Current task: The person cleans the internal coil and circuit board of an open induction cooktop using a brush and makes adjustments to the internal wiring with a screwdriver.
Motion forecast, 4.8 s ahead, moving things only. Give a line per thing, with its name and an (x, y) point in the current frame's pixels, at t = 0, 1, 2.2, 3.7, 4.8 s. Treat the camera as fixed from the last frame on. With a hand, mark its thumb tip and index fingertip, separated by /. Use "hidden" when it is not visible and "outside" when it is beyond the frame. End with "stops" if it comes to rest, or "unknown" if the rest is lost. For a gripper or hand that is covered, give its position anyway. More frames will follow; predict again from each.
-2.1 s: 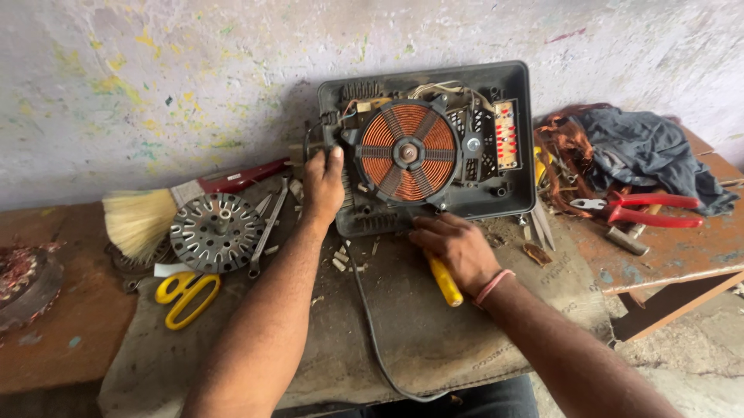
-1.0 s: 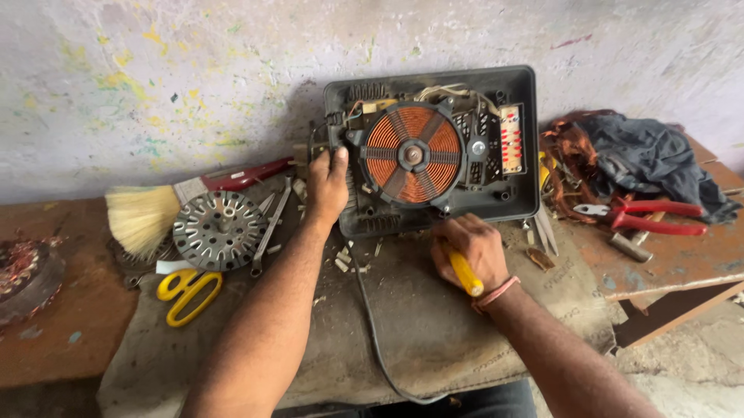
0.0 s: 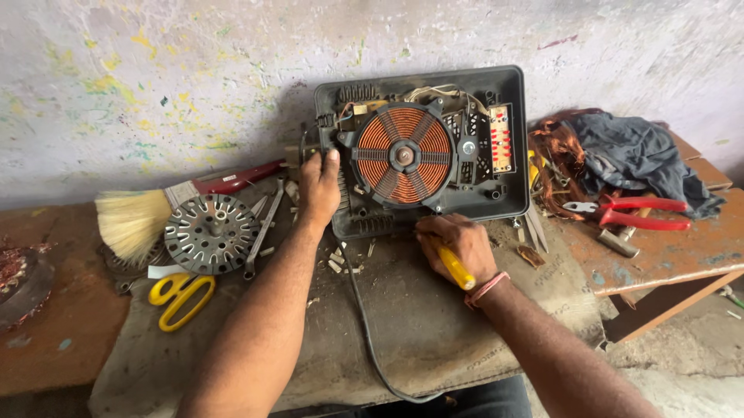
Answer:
yellow-handled screwdriver: (450, 261) (466, 252) (405, 279) (405, 270) (409, 274)
right hand: (422, 239)/(422, 230) (426, 240)/(425, 233) (391, 249)/(381, 232) stops

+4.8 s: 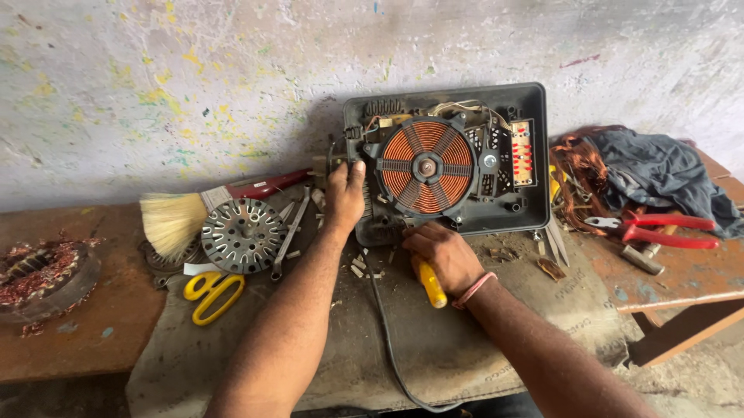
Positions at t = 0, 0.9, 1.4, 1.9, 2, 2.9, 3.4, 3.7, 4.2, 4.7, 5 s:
yellow-handled screwdriver: (427, 276) (432, 263) (420, 269) (428, 277) (420, 270) (433, 276) (438, 258) (437, 258) (442, 266) (427, 269) (442, 259)

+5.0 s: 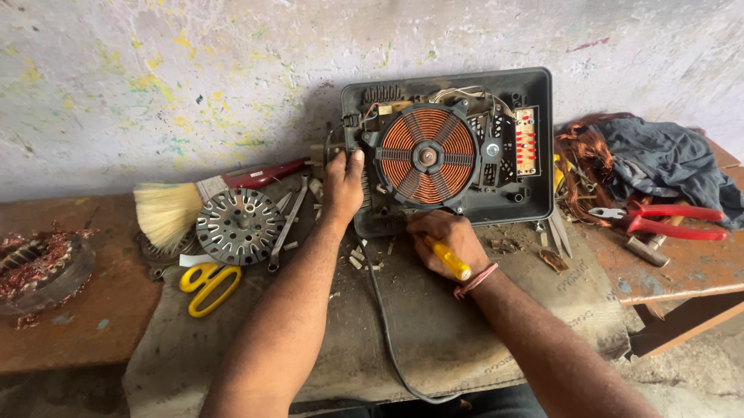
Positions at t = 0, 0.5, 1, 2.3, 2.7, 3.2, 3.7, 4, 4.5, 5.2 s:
yellow-handled screwdriver: (443, 253) (430, 247) (436, 244) (407, 256) (412, 261) (422, 265) (427, 247) (430, 246) (443, 235) (436, 233)
right hand: (412, 239)/(407, 228) (406, 233)/(406, 227) (408, 233)/(403, 222) (402, 238)/(390, 221) (402, 240)/(391, 229) (402, 238)/(392, 235) (405, 228)/(398, 226) (408, 228)/(399, 222) (407, 227)/(401, 219) (408, 223)/(403, 217)

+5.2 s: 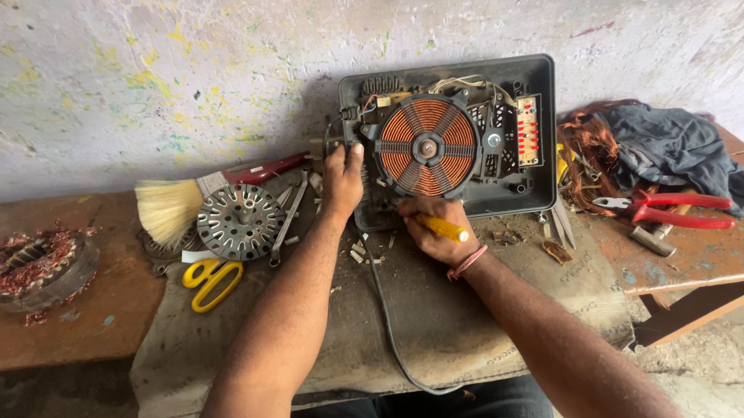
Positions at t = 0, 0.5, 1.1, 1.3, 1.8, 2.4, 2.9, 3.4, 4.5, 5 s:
yellow-handled screwdriver: (437, 225) (436, 227) (451, 222) (440, 226) (447, 232) (450, 231) (440, 237) stops
right hand: (409, 216)/(403, 209) (408, 214)/(403, 207) (418, 214)/(413, 208) (415, 217)/(410, 212) stops

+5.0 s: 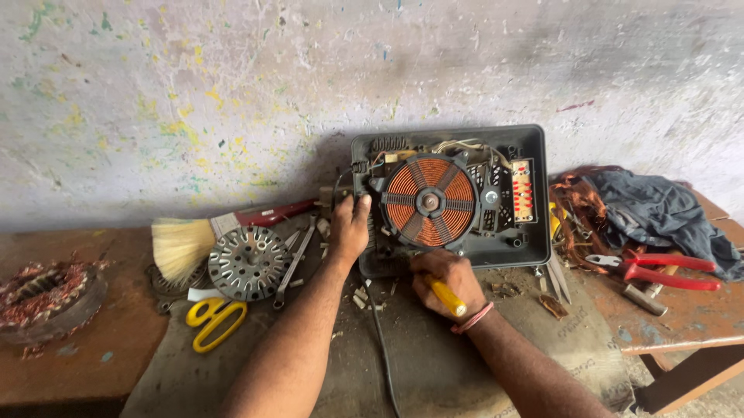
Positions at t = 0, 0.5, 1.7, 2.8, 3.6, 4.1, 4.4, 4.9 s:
yellow-handled screwdriver: (441, 290) (432, 301) (429, 305) (430, 300) (428, 303) (424, 299) (427, 304) (439, 296)

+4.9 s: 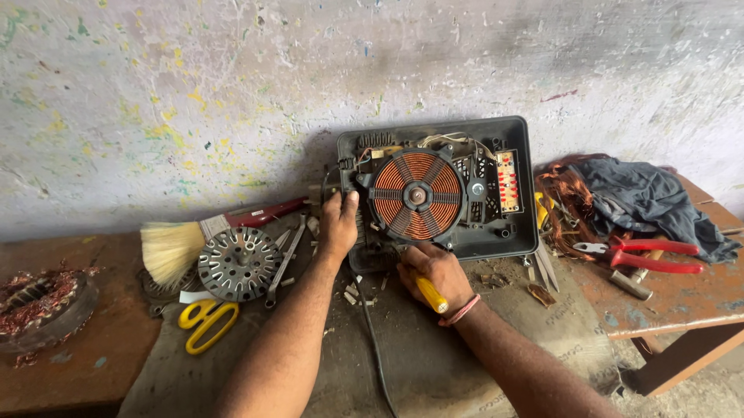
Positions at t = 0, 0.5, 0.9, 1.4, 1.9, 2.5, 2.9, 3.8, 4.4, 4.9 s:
yellow-handled screwdriver: (427, 289) (428, 284) (412, 290) (418, 297) (412, 291) (423, 281) (425, 275) (422, 278) (430, 274) (420, 293)
right hand: (402, 270)/(408, 265) (401, 275)/(395, 258) (396, 273)/(394, 256) (404, 281)/(392, 264) (400, 276)/(395, 262) (403, 273)/(398, 258) (401, 270)/(395, 253) (402, 269)/(394, 259) stops

